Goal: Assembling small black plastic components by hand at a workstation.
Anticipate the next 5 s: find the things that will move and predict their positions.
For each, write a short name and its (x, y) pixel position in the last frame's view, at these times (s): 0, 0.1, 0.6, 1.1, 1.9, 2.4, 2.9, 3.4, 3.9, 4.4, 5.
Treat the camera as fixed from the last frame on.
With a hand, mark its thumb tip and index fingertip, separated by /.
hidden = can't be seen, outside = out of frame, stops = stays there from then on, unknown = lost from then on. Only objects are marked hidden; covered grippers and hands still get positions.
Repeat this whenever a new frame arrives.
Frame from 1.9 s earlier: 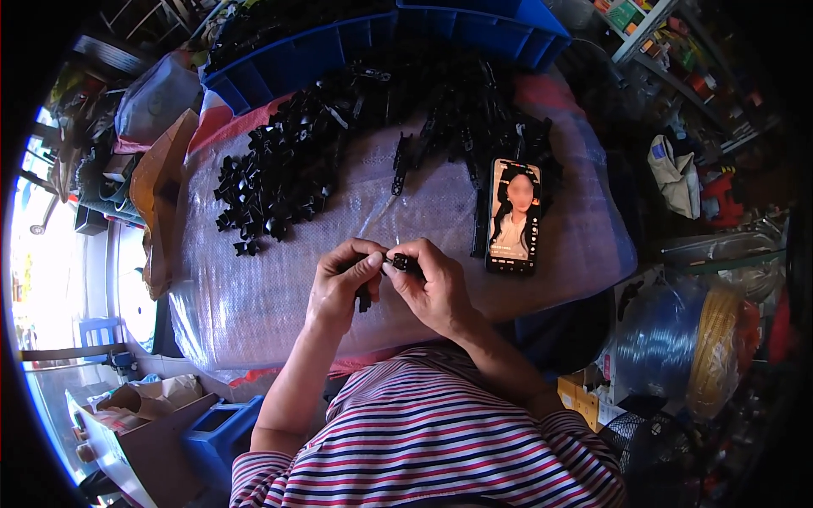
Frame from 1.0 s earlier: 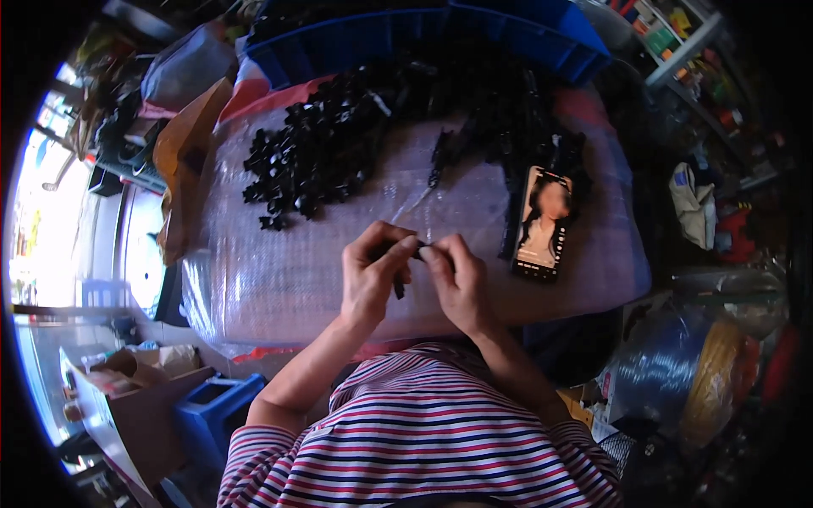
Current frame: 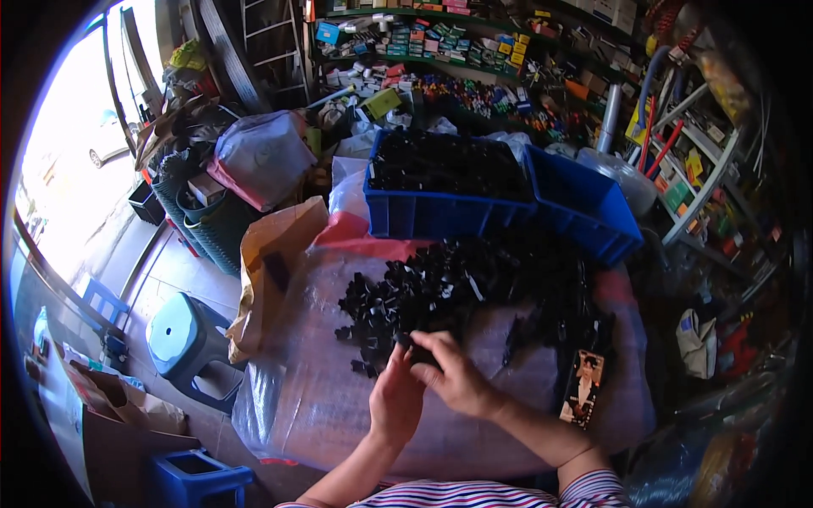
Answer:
long black plastic piece: hidden hidden hidden hidden (501, 388) (492, 389) (493, 409) (504, 411) (495, 417) (472, 407) (366, 394)
long black plastic piece: hidden hidden hidden hidden hidden (515, 356) (515, 356) (515, 356) (515, 356) (515, 356) (493, 396)
small black plastic clip: hidden hidden hidden hidden hidden hidden (465, 402) (491, 403) (487, 407) hidden hidden
left hand: (391, 362)/(409, 336) (386, 368)/(409, 343) (396, 376)/(424, 366) (381, 358)/(392, 344) (393, 380)/(397, 355) (449, 391)/(449, 382) (463, 399)/(460, 396) (487, 406)/(488, 408) (483, 396)/(485, 402) (475, 409)/(477, 408) (375, 386)/(377, 377)
right hand: (416, 369)/(416, 336) (433, 300)/(436, 269) (445, 134)/(459, 133) (522, 305)/(517, 293) (507, 394)/(504, 376) (501, 399)/(507, 388) (494, 420)/(488, 407) (495, 417)/(501, 405) (502, 426)/(495, 428) (485, 419)/(481, 421) (501, 407)/(492, 388)

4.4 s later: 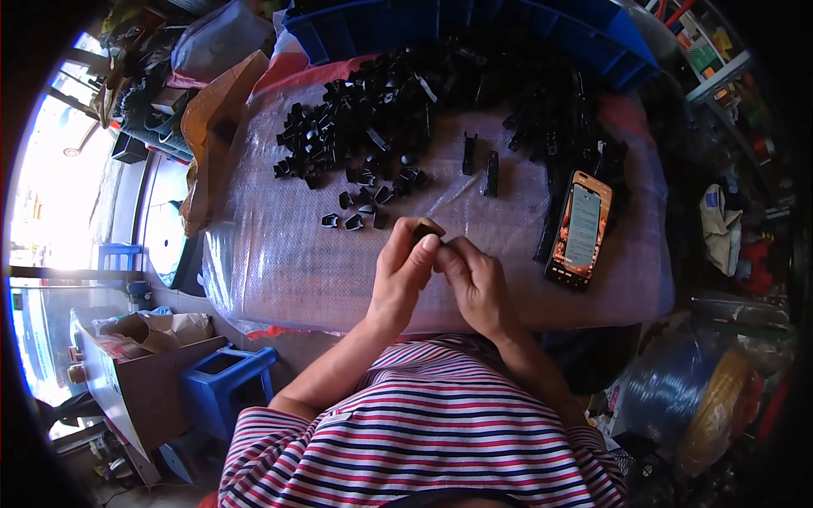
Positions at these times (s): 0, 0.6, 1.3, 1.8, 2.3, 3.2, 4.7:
long black plastic piece: (427, 236) (316, 234) (397, 231) (410, 240) (378, 227) (358, 242) (396, 237)
long black plastic piece: (490, 174) (460, 224) (467, 256) (466, 263) (454, 256) (388, 239) (416, 234)
long black plastic piece: (469, 154) (469, 154) (469, 154) (469, 154) (469, 154) (469, 154) (479, 262)
small black plastic clip: (330, 221) (329, 228) (440, 244) (451, 252) (429, 237) hidden hidden
left hand: (429, 238)/(436, 238) (325, 222)/(325, 211) (428, 231)/(440, 225) (447, 240)/(453, 236) (413, 221)/(425, 219) (366, 232)/(390, 217) (444, 238)/(449, 231)
right hand: (443, 253)/(444, 256) (471, 238)/(460, 214) (461, 269)/(469, 249) (475, 273)/(474, 270) (453, 269)/(465, 261) (449, 195)/(456, 197) (487, 270)/(488, 260)

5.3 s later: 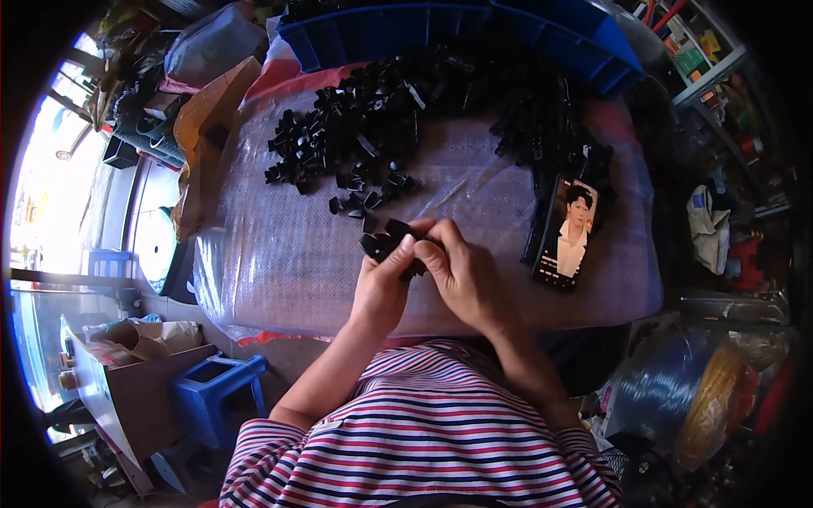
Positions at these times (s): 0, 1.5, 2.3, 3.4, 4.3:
long black plastic piece: (377, 248) (385, 234) (379, 245) (354, 176) hidden
long black plastic piece: (393, 246) (404, 230) (394, 233) hidden hidden
long black plastic piece: hidden (452, 253) (445, 263) (365, 185) hidden
left hand: (407, 241)/(418, 231) (424, 237)/(420, 234) (426, 237)/(419, 233) (342, 192)/(373, 168) (335, 198)/(358, 183)
right hand: (423, 243)/(429, 243) (431, 259)/(445, 236) (450, 270)/(453, 266) (350, 212)/(357, 146) outside

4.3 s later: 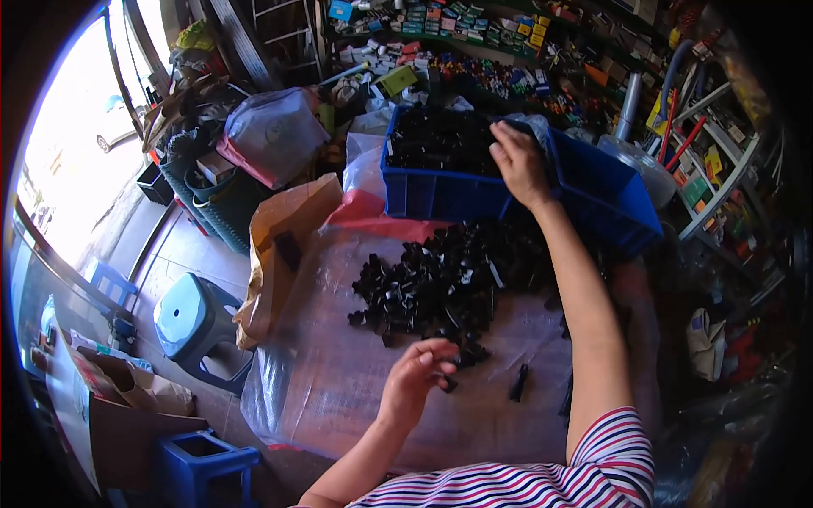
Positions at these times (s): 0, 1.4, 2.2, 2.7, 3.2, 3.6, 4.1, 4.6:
long black plastic piece: (520, 382) (519, 393) (514, 397) (517, 415) (535, 408) (519, 405) (520, 404) (514, 407)
small black plastic clip: hidden (434, 361) (491, 394) (500, 402) (506, 393) (507, 396) (509, 394) (503, 401)
left hand: (427, 356)/(441, 343) (428, 359)/(431, 348) (488, 391)/(489, 378) (495, 386)/(500, 388) (500, 382)/(502, 385) (506, 386)/(506, 389) (509, 386)/(509, 387) (499, 393)/(500, 391)
right hand: (500, 146)/(501, 126) (505, 396)/(516, 385) (518, 403)/(520, 380) (498, 413)/(515, 392) (524, 415)/(525, 402) (524, 415)/(522, 410) (526, 415)/(521, 414) (516, 413)/(512, 415)

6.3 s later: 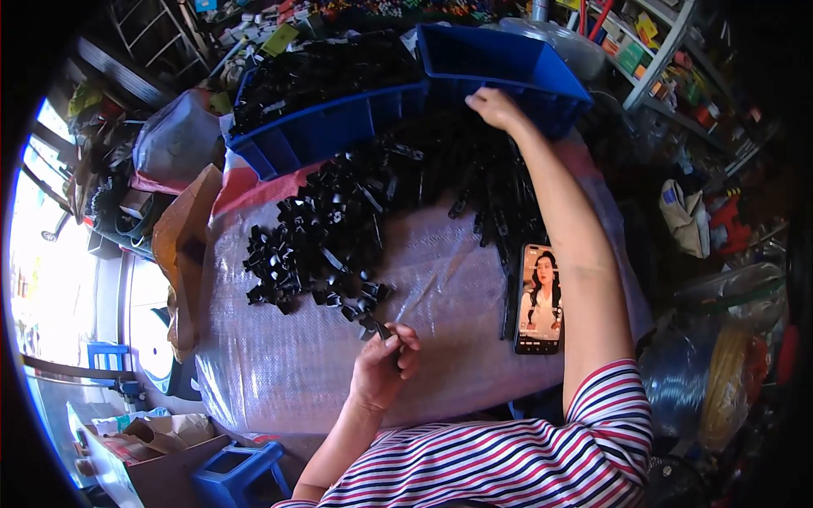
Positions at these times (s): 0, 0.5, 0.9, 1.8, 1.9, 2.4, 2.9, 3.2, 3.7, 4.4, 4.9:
long black plastic piece: (387, 339) (387, 341) (388, 340) (382, 340) (386, 340) (381, 343) (389, 354) (390, 352) (218, 298) (236, 274) (239, 278)
pile of small black plastic clips: (310, 244) (310, 244) (310, 244) (310, 244) (310, 244) (310, 244) (310, 244) (310, 244) (309, 252) (318, 267) (322, 260)
pile of long black plastic pieces: (473, 168) (462, 185) (450, 189) (446, 211) (452, 214) (450, 212) (466, 209) (466, 209) (466, 209) (466, 209) (475, 195)
left hand: (386, 339)/(402, 332) (389, 336)/(403, 331) (389, 338)/(405, 333) (383, 336)/(397, 329) (383, 336)/(397, 329) (398, 343)/(407, 336) (393, 333)/(406, 332) (390, 335)/(406, 331) (235, 279)/(237, 270) (244, 259)/(254, 247) (243, 266)/(250, 259)
right hand: (460, 97)/(469, 97) (447, 153)/(453, 151) (414, 144)/(422, 128) (462, 158)/(470, 156) (474, 154)/(472, 154) (462, 150)/(473, 148) (359, 137)/(382, 122) (356, 163)/(376, 140) (311, 154)/(318, 145) (306, 230)/(309, 215) (340, 143)/(349, 134)

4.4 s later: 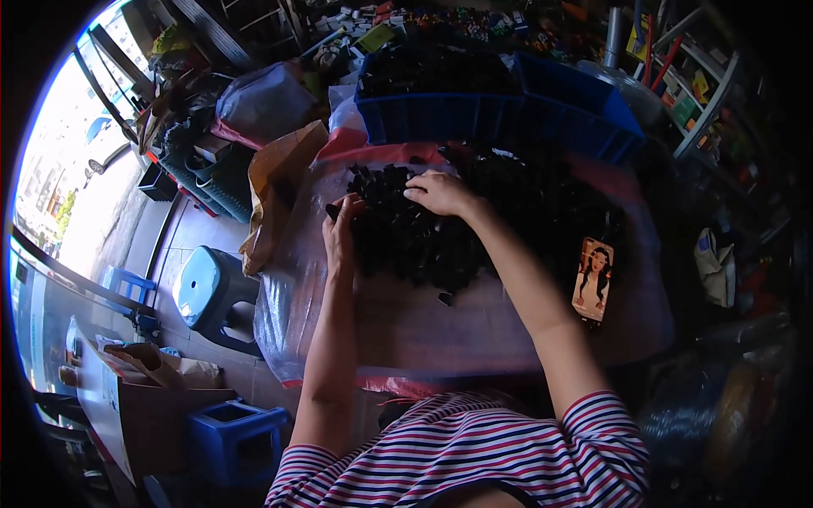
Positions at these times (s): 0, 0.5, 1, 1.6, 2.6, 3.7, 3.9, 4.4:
long black plastic piece: (333, 212) (337, 214) (330, 243) (321, 288) (399, 315) (431, 317) (424, 316) (421, 300)
left hand: (348, 199)/(355, 195) (347, 203)/(351, 202) (379, 175)/(378, 177) (339, 275)/(341, 263) (417, 305)/(416, 298) (433, 312)/(438, 297) (431, 312)/(433, 296) (442, 289)/(446, 289)
right hand: (408, 192)/(410, 183) (446, 133)/(453, 129) (436, 217)/(435, 205) (450, 375)/(447, 356) (492, 277)/(483, 267) (490, 280)/(488, 273) (487, 284)/(487, 276) (490, 282)/(493, 264)

